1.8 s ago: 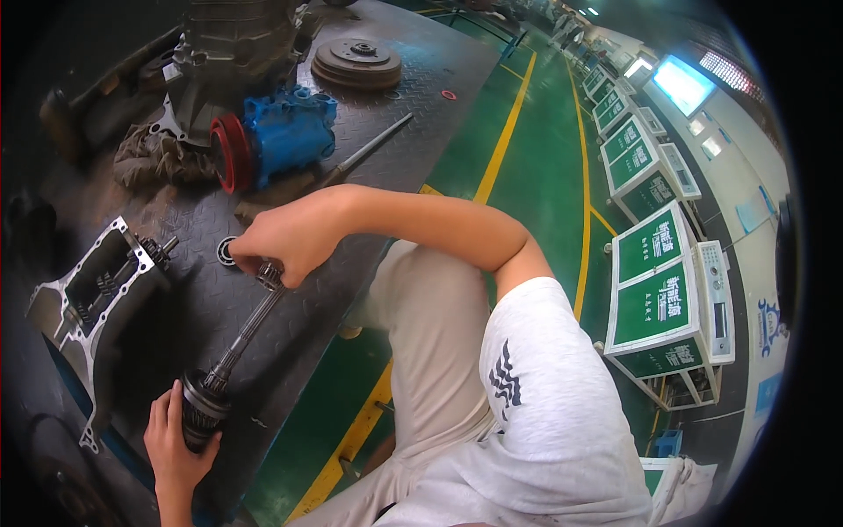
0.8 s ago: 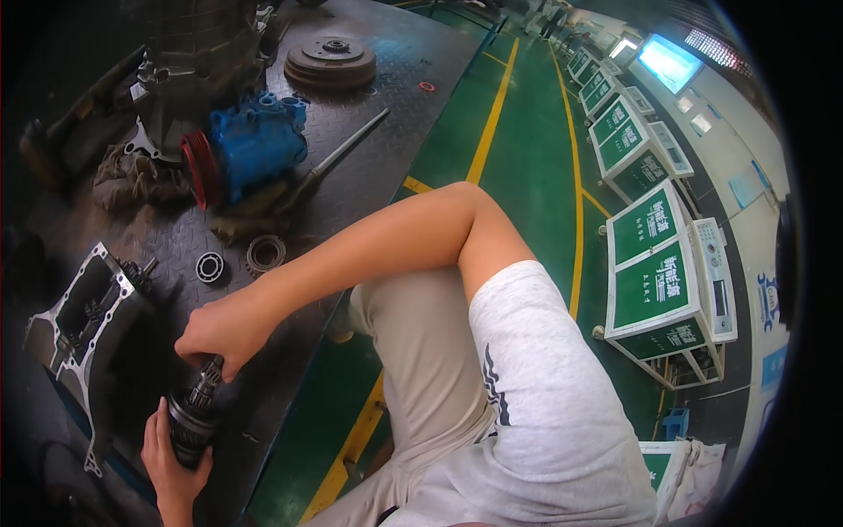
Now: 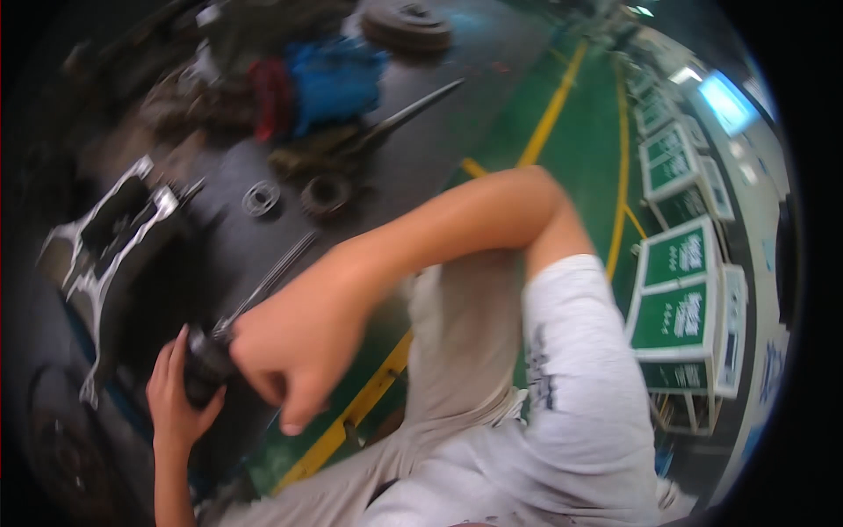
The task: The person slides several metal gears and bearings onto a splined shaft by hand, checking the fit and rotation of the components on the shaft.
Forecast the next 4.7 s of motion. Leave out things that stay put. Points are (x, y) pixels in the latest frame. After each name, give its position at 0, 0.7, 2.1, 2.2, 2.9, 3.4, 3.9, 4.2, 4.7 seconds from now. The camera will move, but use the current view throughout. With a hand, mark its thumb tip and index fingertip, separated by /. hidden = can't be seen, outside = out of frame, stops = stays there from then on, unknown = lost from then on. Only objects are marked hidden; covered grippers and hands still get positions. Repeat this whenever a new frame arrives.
splined shaft with gear stack: (209, 353) (223, 338) stops
small needle roller bearing: (223, 331) (239, 320) stops
helical metal gear: (325, 195) (325, 195) (325, 195) (325, 195) (323, 197) (328, 197) (338, 229) (318, 241) (290, 268)
left hand: (218, 390)/(183, 326) (222, 381)/(194, 318) stops
right hand: (287, 406)/(300, 379) (327, 371)/(331, 356) (300, 351)/(242, 315) (351, 383)/(317, 367) (327, 207)/(316, 167) (352, 218)/(319, 173) (372, 241)/(324, 203) (351, 249)/(305, 214) (316, 252)/(282, 238)

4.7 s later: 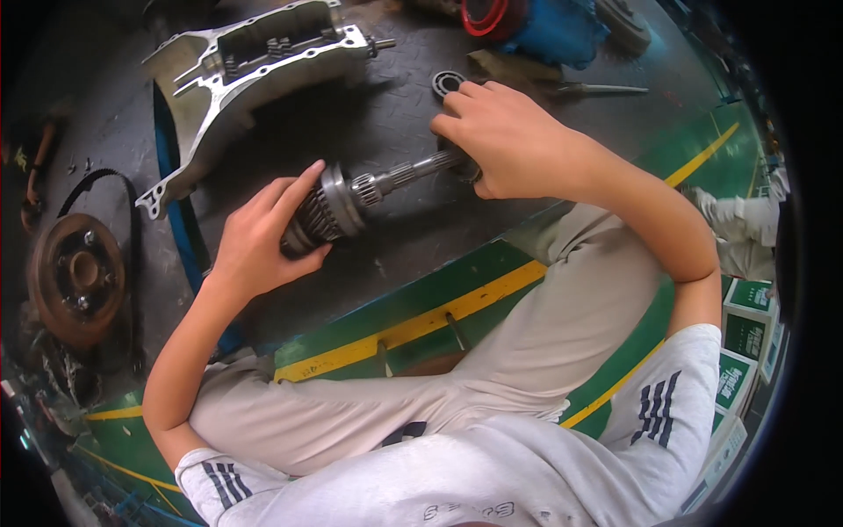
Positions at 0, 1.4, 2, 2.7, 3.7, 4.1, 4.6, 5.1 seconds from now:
splined shaft with gear stack: (337, 203) (348, 199) (351, 190) (333, 198) (338, 197) (341, 196) (343, 208) (347, 202)
helical metal gear: (462, 159) (389, 180) (387, 180) (369, 182) (367, 182) (369, 182) (363, 188) (364, 191)
left hand: (309, 248)/(316, 166) (356, 242)/(343, 141) (356, 214)/(343, 157) (343, 242)/(330, 147) (355, 220)/(337, 155) (356, 220)/(337, 152) (364, 235)/(349, 143) (374, 219)/(356, 145)
right hand: (476, 160)/(450, 130) (419, 204)/(376, 149) (411, 202)/(381, 161) (396, 206)/(358, 157) (396, 207)/(357, 155) (393, 209)/(334, 127) (384, 210)/(341, 145) (386, 199)/(347, 133)

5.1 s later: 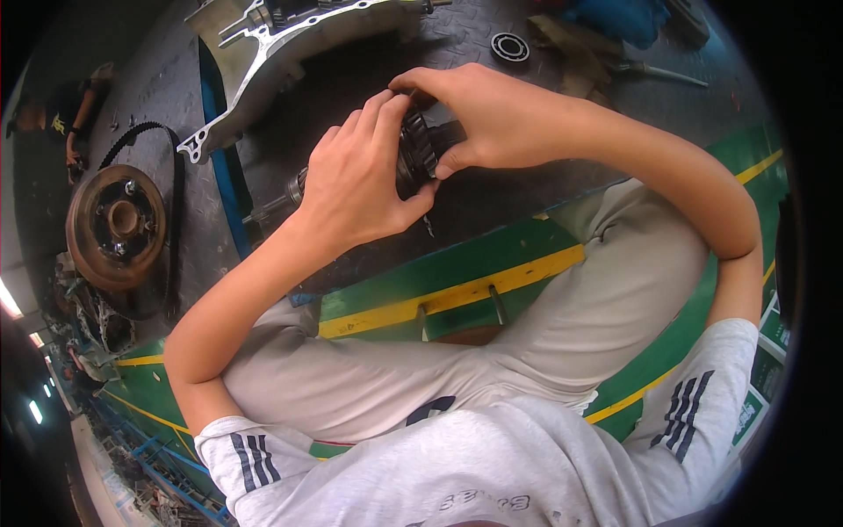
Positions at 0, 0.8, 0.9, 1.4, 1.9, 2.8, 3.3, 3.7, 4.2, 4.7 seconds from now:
steel ball bearing: (510, 47) (516, 50) (532, 49) (565, 115) (494, 126) (430, 144) (428, 141) (426, 145) (423, 144) (500, 125)
left hand: (427, 178)/(411, 100) (435, 177)/(421, 99) (435, 168)/(415, 91) (428, 163)/(398, 87) (429, 177)/(411, 106) (420, 184)/(411, 103) (413, 183)/(407, 103) (406, 187)/(406, 104) stops
right hand: (440, 159)/(402, 89) (524, 69)/(496, 36) (540, 72)/(514, 39) (582, 134)/(534, 73) (512, 144)/(456, 79) (498, 153)/(448, 93) (496, 170)/(424, 100) (524, 189)/(461, 156) (444, 164)/(427, 119) (524, 142)/(496, 102)

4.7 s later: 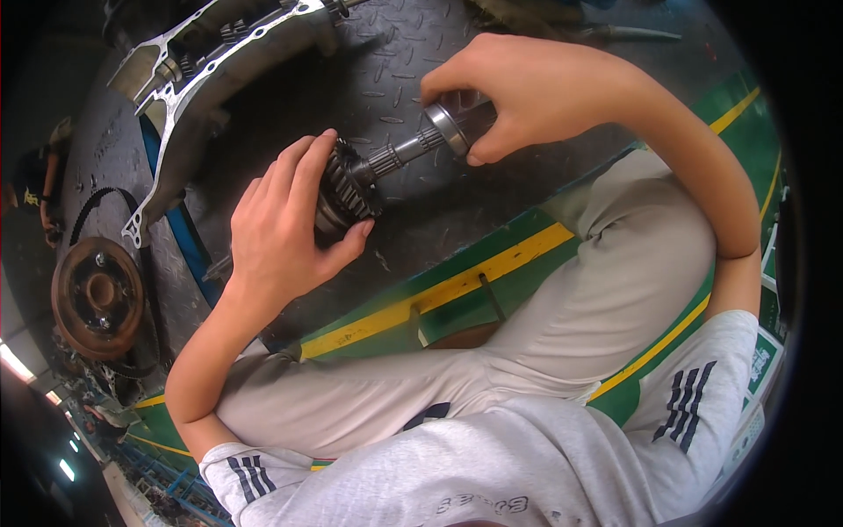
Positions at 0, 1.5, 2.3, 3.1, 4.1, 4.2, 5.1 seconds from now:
splined shaft with gear stack: (329, 198) (331, 199) (340, 180) (346, 160) (380, 208) (370, 195) (342, 166)
helical metal gear: (350, 180) (348, 183) (371, 164) (381, 146) (420, 195) (413, 181) (374, 148)
steel ball bearing: (447, 130) (364, 171) (387, 156) (397, 141) (441, 192) (431, 173) (391, 140)
left hand: (353, 219)/(330, 132) (354, 216)/(331, 131) (298, 249)/(260, 195) (276, 232)/(235, 174) (296, 262)/(256, 209) (294, 260)/(254, 204) (288, 239)/(252, 188)
right hand: (477, 146)/(440, 103) (447, 211)/(447, 205) (405, 174)/(425, 135) (430, 147)/(465, 117) (455, 191)/(537, 173) (452, 178)/(544, 163) (409, 162)/(412, 117)

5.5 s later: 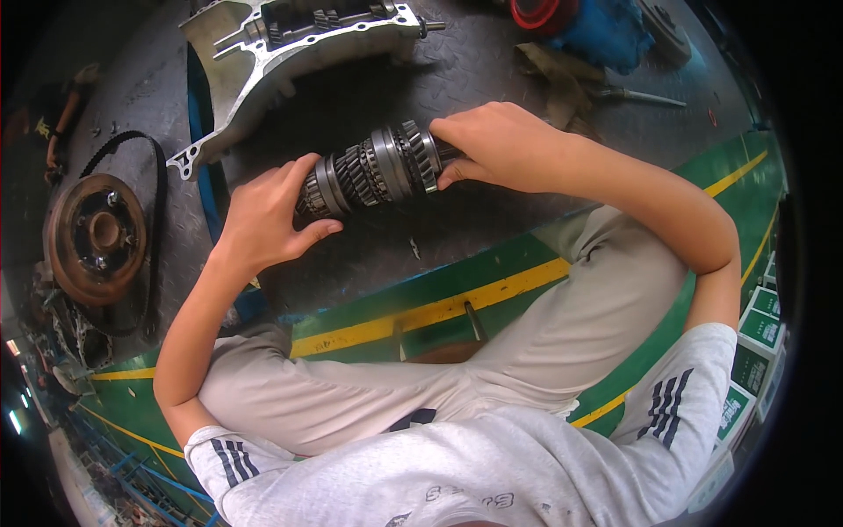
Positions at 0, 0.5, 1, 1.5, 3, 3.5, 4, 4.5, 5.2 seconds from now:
splined shaft with gear stack: (387, 165) (384, 158) (385, 165) (390, 173) (377, 169) (399, 174) (394, 170) (401, 167) (424, 156)
helical metal gear: (416, 157) (414, 150) (411, 154) (414, 164) (398, 169) (426, 168) (419, 166) (428, 163) (448, 145)
left hand: (330, 219)/(313, 156) (389, 205)/(379, 112) (394, 202)/(411, 113) (388, 206)/(406, 122) (398, 204)/(413, 126) (402, 204)/(412, 127) (402, 208)/(411, 127) (407, 204)/(419, 123) (440, 194)/(456, 121)
right hand: (441, 182)/(453, 143) (454, 169)/(426, 120) (493, 135)/(462, 102) (477, 202)/(434, 131) (455, 212)/(431, 135) (454, 198)/(431, 106) (489, 275)/(517, 262) (471, 230)/(444, 150) (509, 204)/(469, 122)

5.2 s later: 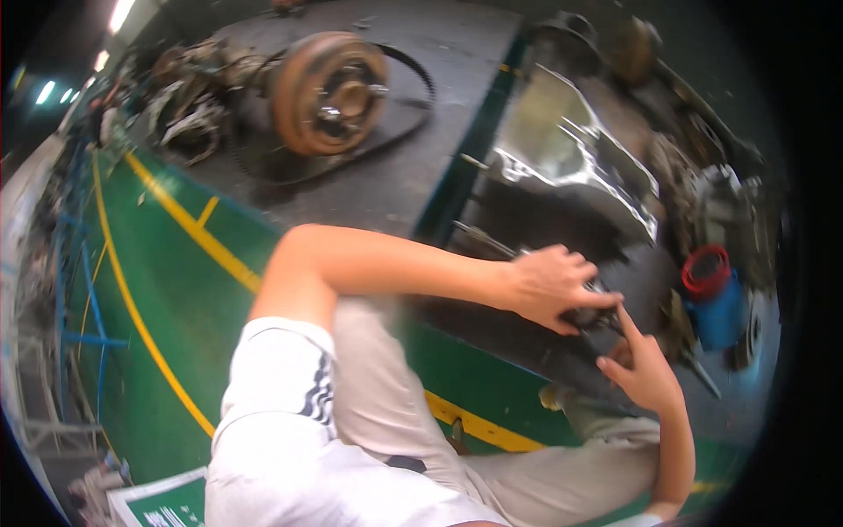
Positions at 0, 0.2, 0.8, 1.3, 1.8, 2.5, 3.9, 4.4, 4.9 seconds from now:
splined shaft with gear stack: (586, 303) (585, 300) (579, 302) (581, 302) (562, 296) (561, 287) (574, 299) stops
helical metal gear: (603, 310) (601, 308) (598, 310) (599, 310) (577, 306) (574, 295) (590, 309) (603, 300) (593, 314)
left hand: (571, 332)/(620, 301) (571, 328)/(616, 294) (572, 328)/(615, 293) (566, 330)/(613, 293) (550, 317)/(602, 287) (540, 302)/(592, 270) (554, 320)/(598, 271) (565, 319)/(602, 266) (557, 328)/(610, 295)
right hand: (605, 370)/(621, 307) (611, 380)/(607, 364) (612, 370)/(614, 315) (605, 363)/(616, 300) (580, 362)/(585, 343) (580, 353)/(578, 353) (607, 367)/(607, 336) (596, 326)/(613, 283) (582, 344)/(600, 298)

